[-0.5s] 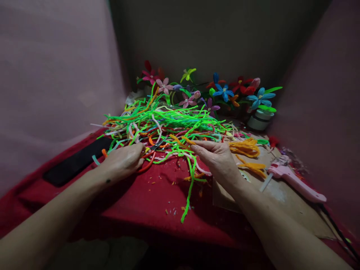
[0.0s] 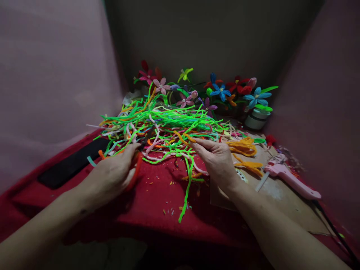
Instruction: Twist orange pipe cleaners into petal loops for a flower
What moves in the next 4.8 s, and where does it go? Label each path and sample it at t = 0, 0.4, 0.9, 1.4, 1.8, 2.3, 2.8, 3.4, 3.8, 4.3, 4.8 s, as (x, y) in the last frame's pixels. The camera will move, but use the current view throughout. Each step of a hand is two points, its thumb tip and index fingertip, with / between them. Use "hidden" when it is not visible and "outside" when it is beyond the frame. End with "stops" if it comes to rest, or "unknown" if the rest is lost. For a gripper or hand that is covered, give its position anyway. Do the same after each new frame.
orange pipe cleaners: (188, 140) (191, 140) (192, 141) (191, 142) (195, 136) (186, 136) (182, 135) (178, 131) (183, 132) stops
scissors with yellow and red handles: (137, 155) (166, 158) (167, 158) (167, 158) (135, 151) (130, 154) stops
left hand: (137, 164)/(142, 146) (152, 167)/(164, 152) (152, 168)/(165, 155) (153, 166)/(165, 154) (137, 154)/(137, 144) (196, 138)/(195, 144) (181, 121)/(175, 127) (189, 134)/(185, 140) (193, 143)/(189, 148) (195, 140)/(184, 147) (195, 140)/(188, 148)
right hand: (192, 145)/(187, 139) (191, 146)/(186, 140) (190, 147)/(185, 140) (189, 148)/(185, 142) (198, 139)/(199, 146) (188, 144)/(188, 151) (185, 152)/(180, 153) (189, 148)/(185, 155) (188, 146)/(186, 153) (187, 148)/(190, 154) (186, 150)/(190, 155)

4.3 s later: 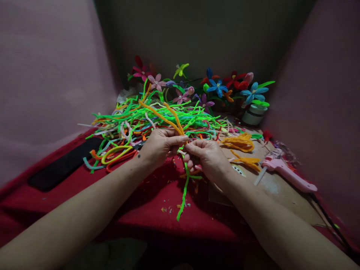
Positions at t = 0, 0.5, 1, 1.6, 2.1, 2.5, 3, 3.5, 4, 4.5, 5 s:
orange pipe cleaners: (179, 130) (180, 132) (177, 139) (182, 136) (181, 136) (179, 136) (180, 137) (183, 139) (176, 145) (179, 148) (182, 144)
left hand: (191, 137)/(180, 144) (191, 137)/(185, 145) (176, 129)/(172, 134) (179, 129)/(174, 134) (189, 142)/(181, 145) (187, 138)/(179, 143) (188, 140)/(183, 147) (184, 143)/(189, 141) (181, 149)/(183, 154) (188, 146)/(180, 151) (185, 145)/(184, 147)
right hand: (183, 145)/(187, 152) (182, 147)/(186, 153) (179, 154)/(186, 158) (183, 147)/(188, 152) (185, 146)/(185, 150) (183, 148)/(183, 149) (185, 147)/(185, 149) (187, 147)/(188, 149) (186, 155)/(187, 156) (189, 151)/(189, 159) (186, 148)/(189, 155)

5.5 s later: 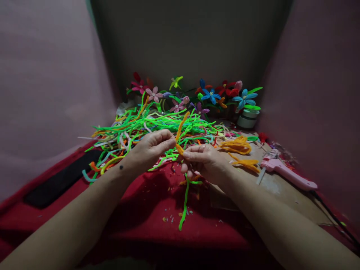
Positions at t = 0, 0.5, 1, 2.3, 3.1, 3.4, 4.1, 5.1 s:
orange pipe cleaners: (179, 145) (177, 148) (179, 157) (179, 153) (179, 157) stops
left hand: (178, 142)/(174, 149) (177, 150)/(172, 154) (181, 155)/(176, 157) (178, 145)/(178, 147) (182, 150)/(180, 155) (182, 149)/(180, 149) (182, 148)/(181, 151) (186, 145)/(182, 153)
right hand: (182, 154)/(181, 159) (182, 158)/(185, 167) (182, 151)/(178, 154) (177, 157)/(179, 166) (177, 161)/(185, 170) (178, 159)/(179, 169) (175, 161)/(173, 165) (178, 158)/(182, 170)

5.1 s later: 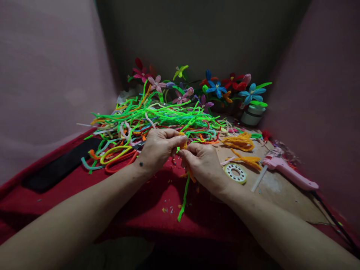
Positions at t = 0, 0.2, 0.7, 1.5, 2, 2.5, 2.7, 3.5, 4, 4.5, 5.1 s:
orange pipe cleaners: (184, 149) (183, 151) (190, 143) (195, 142) (198, 140) (196, 143) (195, 147) (195, 149) (195, 144) (196, 147) (195, 142)
left hand: (189, 138)/(184, 146) (189, 138)/(182, 145) (192, 139)/(187, 143) (196, 151)/(195, 152) (193, 147)/(198, 147) (193, 150)/(192, 152) (191, 152)/(189, 157) (192, 155)/(189, 160) (191, 156)/(189, 160) (187, 154)/(197, 153) (194, 155)/(192, 156)
right hand: (180, 150)/(183, 163) (178, 149)/(180, 161) (187, 139)/(188, 140) (198, 131)/(203, 135) (201, 130)/(204, 134) (195, 137)/(200, 142) (193, 141)/(198, 145) (194, 142)/(197, 148) (192, 142)/(196, 149) (193, 140)/(200, 145) (191, 139)/(198, 147)

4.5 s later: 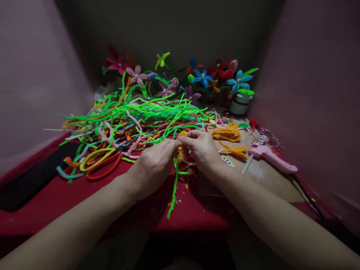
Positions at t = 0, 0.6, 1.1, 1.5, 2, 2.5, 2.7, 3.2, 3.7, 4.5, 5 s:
left hand: (172, 153)/(182, 150) (179, 153)/(178, 154) (179, 154)/(178, 154) (172, 145)/(168, 138) (180, 151)/(177, 150) (172, 154)/(174, 145) (171, 158)/(180, 140) (177, 158)/(178, 153) (176, 148)/(171, 152) (175, 147)/(172, 149) (170, 149)/(170, 150)
right hand: (178, 137)/(186, 142) (175, 137)/(183, 144) (176, 137)/(182, 144) (176, 133)/(181, 139) (174, 137)/(181, 144) (173, 136)/(180, 142) (175, 133)/(180, 139) (177, 132)/(182, 137) (171, 142)/(174, 143) (172, 144)/(171, 143) (175, 146)/(172, 142)

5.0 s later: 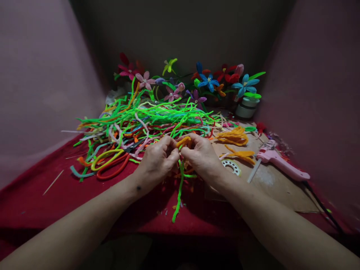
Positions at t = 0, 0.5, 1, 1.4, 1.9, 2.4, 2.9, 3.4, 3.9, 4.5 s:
orange pipe cleaners: (183, 143) (176, 137) (178, 138) (179, 138) (179, 139) (182, 142) (182, 145) (180, 143) (181, 144) (175, 148)
left hand: (177, 151)/(176, 153) (176, 147)/(173, 144) (177, 152)/(176, 149) (181, 148)/(180, 142) (178, 150)/(185, 148) (176, 150)/(178, 153) (175, 151)/(177, 155) (181, 151)/(178, 156) (180, 153)/(174, 157) (177, 145)/(176, 146)
right hand: (181, 149)/(178, 145) (175, 143)/(184, 145) (181, 139)/(185, 142) (179, 145)/(182, 151) (177, 139)/(178, 137) (181, 138)/(182, 142) (182, 136)/(186, 142) (180, 137)/(183, 140) (182, 136)/(184, 139) (172, 146)/(176, 155)

